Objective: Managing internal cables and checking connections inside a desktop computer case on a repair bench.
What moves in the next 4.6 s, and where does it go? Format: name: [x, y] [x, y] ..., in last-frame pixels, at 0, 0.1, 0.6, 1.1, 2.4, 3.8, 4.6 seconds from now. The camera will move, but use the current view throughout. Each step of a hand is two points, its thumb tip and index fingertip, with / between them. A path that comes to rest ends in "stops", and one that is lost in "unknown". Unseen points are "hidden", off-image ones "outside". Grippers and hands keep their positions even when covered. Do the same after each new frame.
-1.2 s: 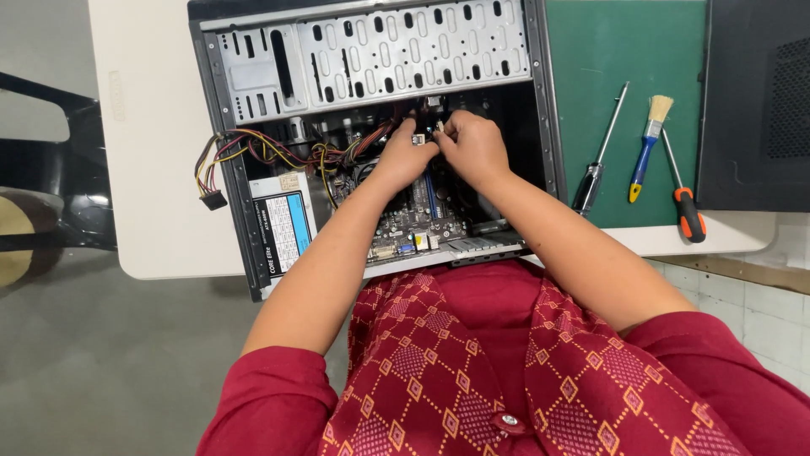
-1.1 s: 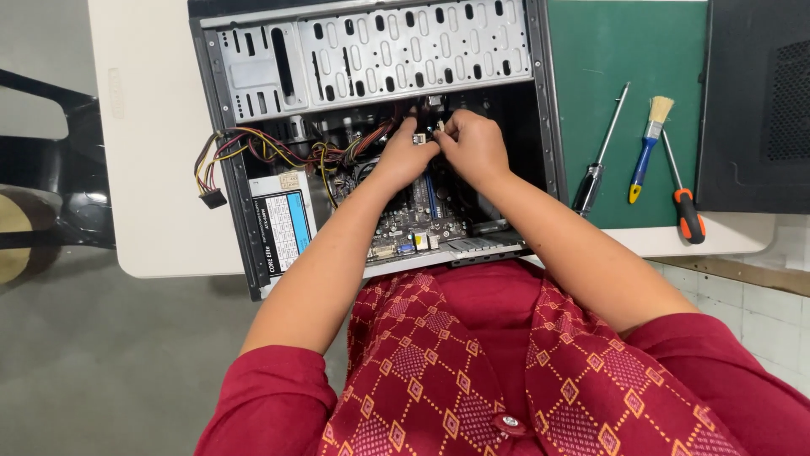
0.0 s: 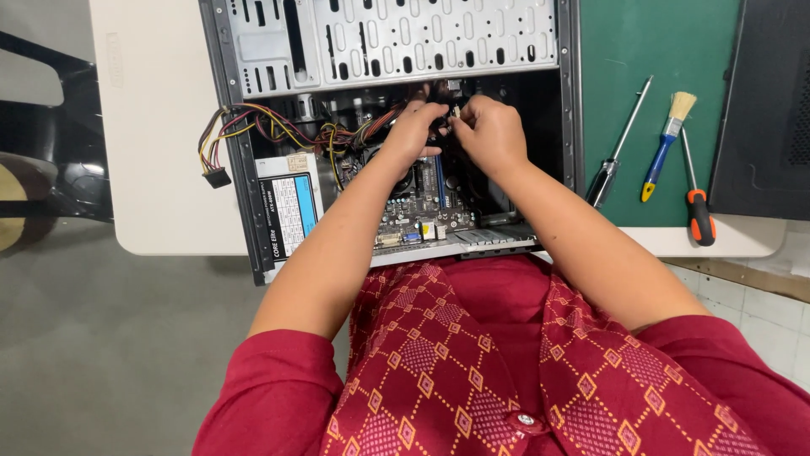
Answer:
thin black and multicolored wire bunch with white connector: [451, 119] [450, 119] [452, 123] [457, 119] [468, 141] stops
left hand: [444, 107]/[435, 104] [444, 103]/[431, 103] [461, 85]/[427, 92] [458, 80]/[434, 81] [453, 163]/[438, 163] [465, 179]/[455, 156] [464, 179]/[456, 154]
right hand: [458, 119]/[462, 119] [457, 117]/[462, 119] [455, 129]/[461, 116] [457, 122]/[466, 122] [480, 148]/[483, 153] [492, 105]/[495, 97] [487, 93]/[490, 94]

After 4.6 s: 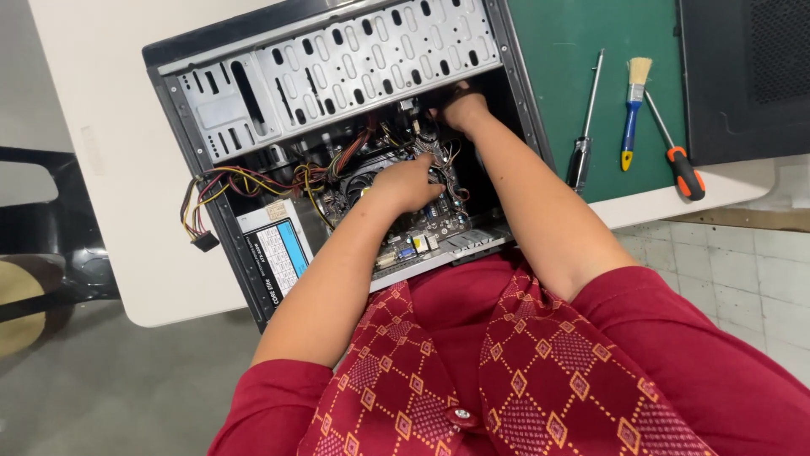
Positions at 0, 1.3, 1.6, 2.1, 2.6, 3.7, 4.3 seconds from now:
yellow, red and black power cable bundle: [229, 179] [229, 179] [229, 179] [224, 183] [230, 212] [237, 181] [236, 166]
thin black and multicolored wire bunch with white connector: [439, 147] [438, 153] [436, 145] [428, 147] [432, 140] [414, 151] [414, 151]
left hand: [443, 188]/[430, 165] [442, 187]/[429, 163] [435, 178]/[423, 162] [251, 185]/[188, 168] [236, 222]/[230, 245] [188, 199]/[205, 184] [166, 178]/[180, 164]
right hand: [448, 101]/[452, 100] [436, 107]/[444, 109] [452, 108]/[461, 105] [437, 135]/[432, 122] [440, 128]/[433, 117] [296, 205]/[234, 203] [247, 200]/[236, 181]

